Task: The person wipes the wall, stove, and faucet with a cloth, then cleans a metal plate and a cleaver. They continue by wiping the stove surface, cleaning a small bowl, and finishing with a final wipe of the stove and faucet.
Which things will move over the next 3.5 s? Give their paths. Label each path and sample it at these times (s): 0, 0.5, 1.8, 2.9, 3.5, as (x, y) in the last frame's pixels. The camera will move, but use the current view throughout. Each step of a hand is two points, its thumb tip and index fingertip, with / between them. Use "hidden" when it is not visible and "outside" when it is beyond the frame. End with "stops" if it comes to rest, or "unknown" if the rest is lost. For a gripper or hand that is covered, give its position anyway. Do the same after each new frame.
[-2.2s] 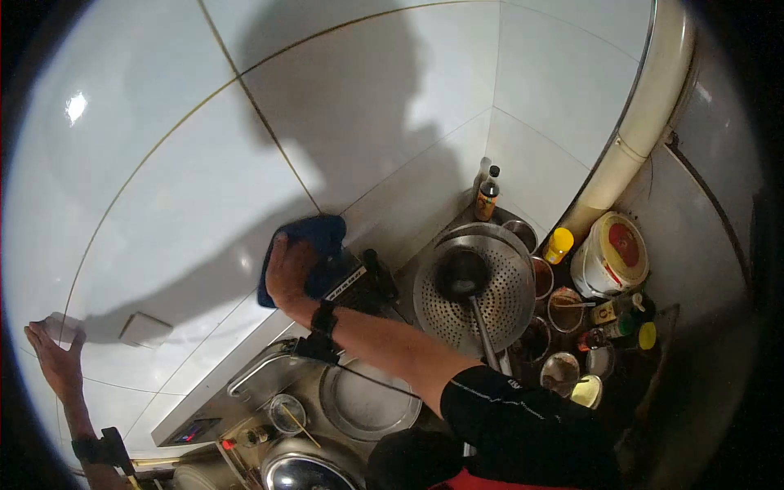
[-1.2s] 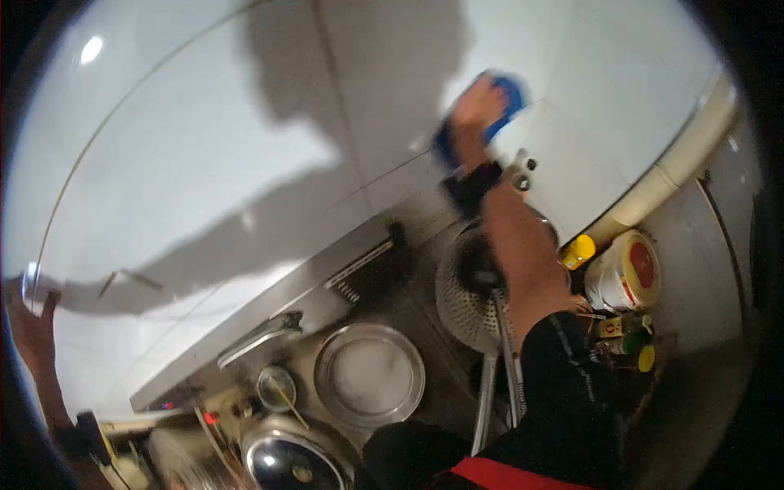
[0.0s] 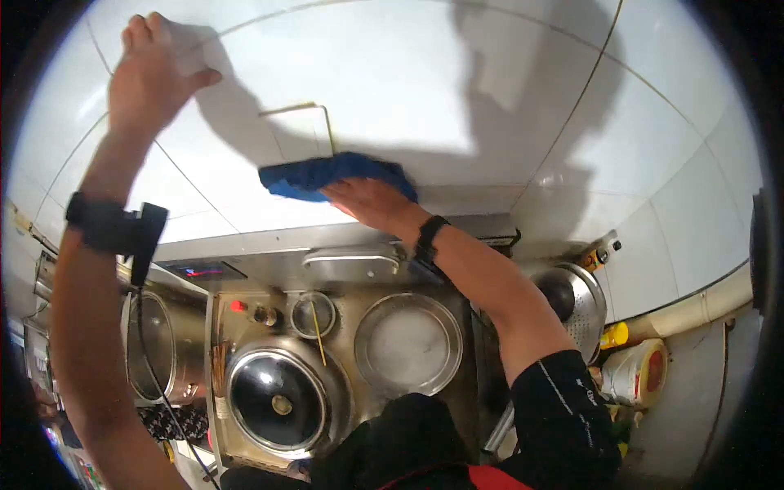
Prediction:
blue cloth: (337, 176) (348, 137) (443, 197) (160, 244) (473, 239)
left hand: (204, 65)/(153, 13) (172, 114)/(134, 52) (163, 410)/(148, 385) (171, 432)/(157, 412) (229, 416)/(218, 390)
right hand: (336, 213)/(330, 194) (351, 165)/(319, 140) (456, 221)/(433, 215) (171, 251)/(152, 259) (475, 219)/(462, 218)

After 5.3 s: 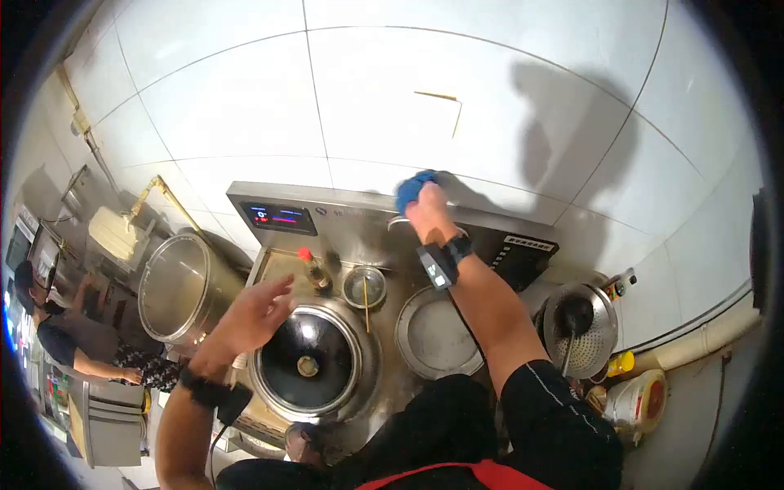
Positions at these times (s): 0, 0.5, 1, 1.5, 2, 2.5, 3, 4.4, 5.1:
blue cloth: (415, 189) (362, 219) (359, 122) (252, 190) (368, 193) (242, 186) (295, 201) (236, 215) (227, 207)
left hand: (292, 302)/(289, 277) (325, 196)/(348, 190) (371, 144)/(354, 109) (244, 192)/(233, 187) (386, 212)/(384, 207) (252, 194)/(245, 184) (323, 198)/(312, 201) (245, 202)/(243, 203) (244, 210)/(242, 212)
right hand: (422, 176)/(417, 172) (391, 243)/(394, 218) (474, 230)/(472, 214) (477, 231)/(471, 211) (478, 232)/(466, 209) (481, 234)/(470, 209) (478, 236)/(467, 209) (480, 239)/(469, 210) (474, 236)/(468, 209)

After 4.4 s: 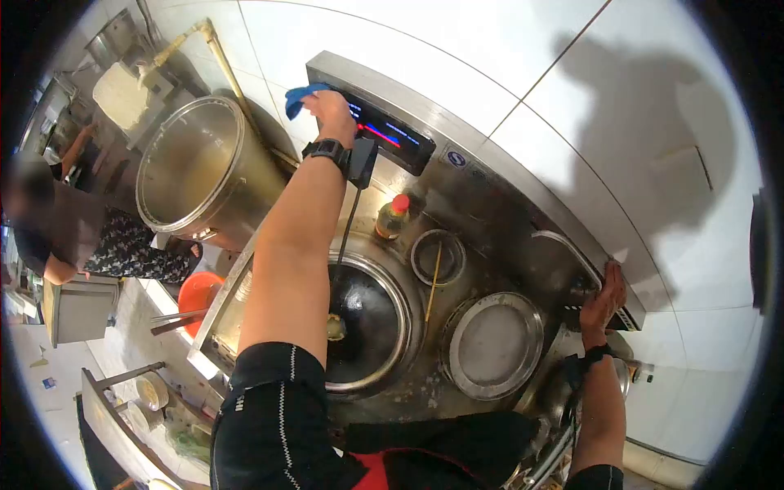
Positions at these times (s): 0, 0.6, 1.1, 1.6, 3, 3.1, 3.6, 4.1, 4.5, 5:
blue cloth: (306, 98) (300, 84) (368, 171) (370, 166) (434, 186) (419, 190) (340, 158) (392, 174) (434, 279) (500, 330)
left hand: (330, 85)/(323, 84) (325, 97)/(321, 98) (371, 154)/(373, 149) (353, 145)/(357, 144) (418, 168)/(423, 169) (400, 166)/(405, 165) (351, 158)/(351, 150) (383, 151)/(390, 157) (463, 280)/(465, 282) (534, 249)/(541, 230)
right hand: (598, 294)/(612, 263) (597, 289)/(613, 262) (593, 289)/(612, 263) (596, 292)/(611, 265) (597, 292)/(612, 264) (597, 292)/(612, 263) (595, 287)/(612, 264) (601, 292)/(614, 265) (599, 301)/(614, 278) (497, 404)/(500, 393)

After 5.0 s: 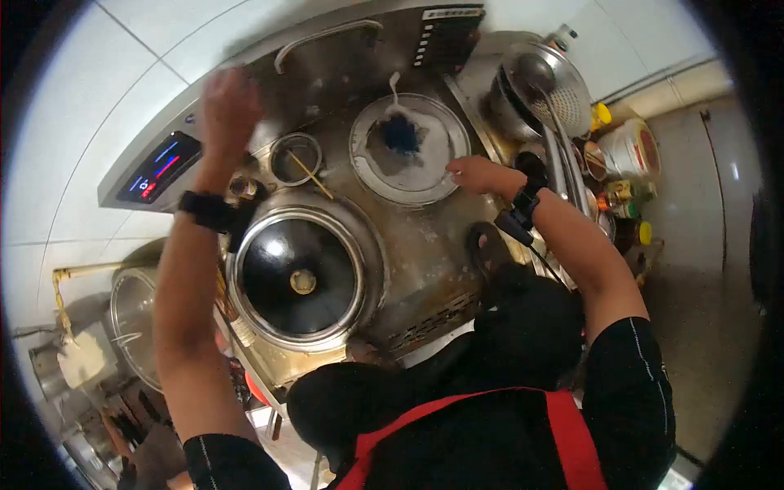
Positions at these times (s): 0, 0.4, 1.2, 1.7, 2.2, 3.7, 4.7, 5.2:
blue cloth: (398, 134) (398, 134) (398, 134) (398, 134) (398, 134) (398, 134) (395, 138) (309, 73)
left hand: (259, 85)/(246, 74) (127, 24)/(128, 25) (193, 94)/(190, 79) (33, 292)/(26, 265) unknown
right hand: (453, 180)/(448, 170) (542, 60)/(536, 50) (691, 408)/(694, 404) (678, 432)/(686, 427) (679, 431)/(689, 426) (407, 356)/(404, 357) (390, 169)/(390, 163) (293, 100)/(294, 84)

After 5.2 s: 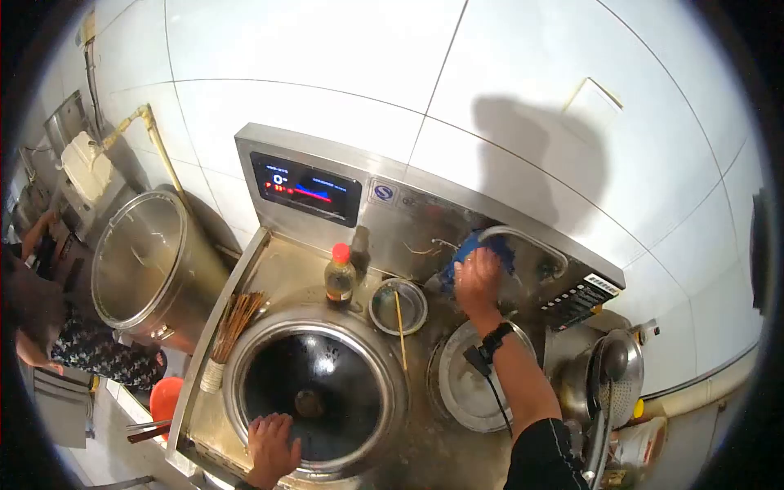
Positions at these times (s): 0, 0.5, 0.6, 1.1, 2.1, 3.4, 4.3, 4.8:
blue cloth: (480, 255) (463, 250) (493, 271) (380, 235) (484, 373) (428, 280) (502, 279) (535, 301)
right hand: (456, 267)/(468, 255) (449, 268)/(463, 247) (475, 288)/(495, 268) (383, 259)/(377, 241) (465, 385)/(472, 377) (432, 295)/(432, 289) (471, 273)/(489, 275) (530, 298)/(542, 295)

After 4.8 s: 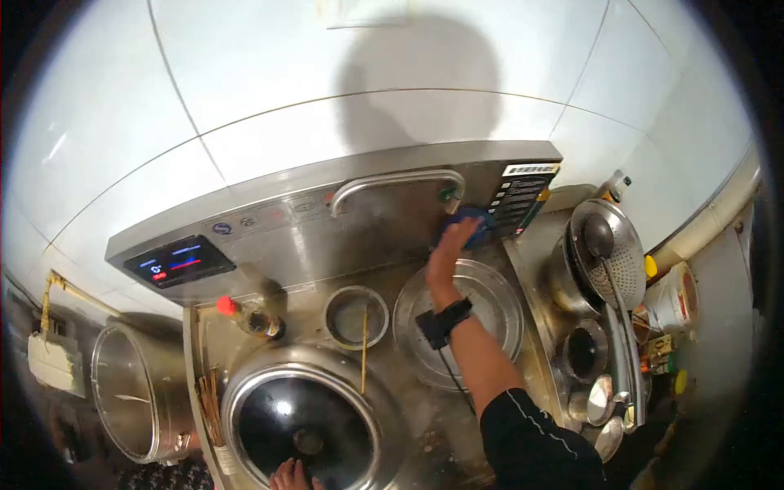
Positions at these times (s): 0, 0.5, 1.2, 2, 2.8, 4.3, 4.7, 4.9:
blue cloth: (466, 225) (524, 183) (394, 256) hidden (427, 367) (475, 289) (451, 359) (421, 321)
right hand: (454, 228)/(469, 215) (516, 182)/(540, 167) (396, 275)/(404, 266) (452, 342)/(457, 331) (449, 382)/(448, 363) (507, 299)/(508, 290) (442, 352)/(436, 348) (419, 319)/(418, 310)

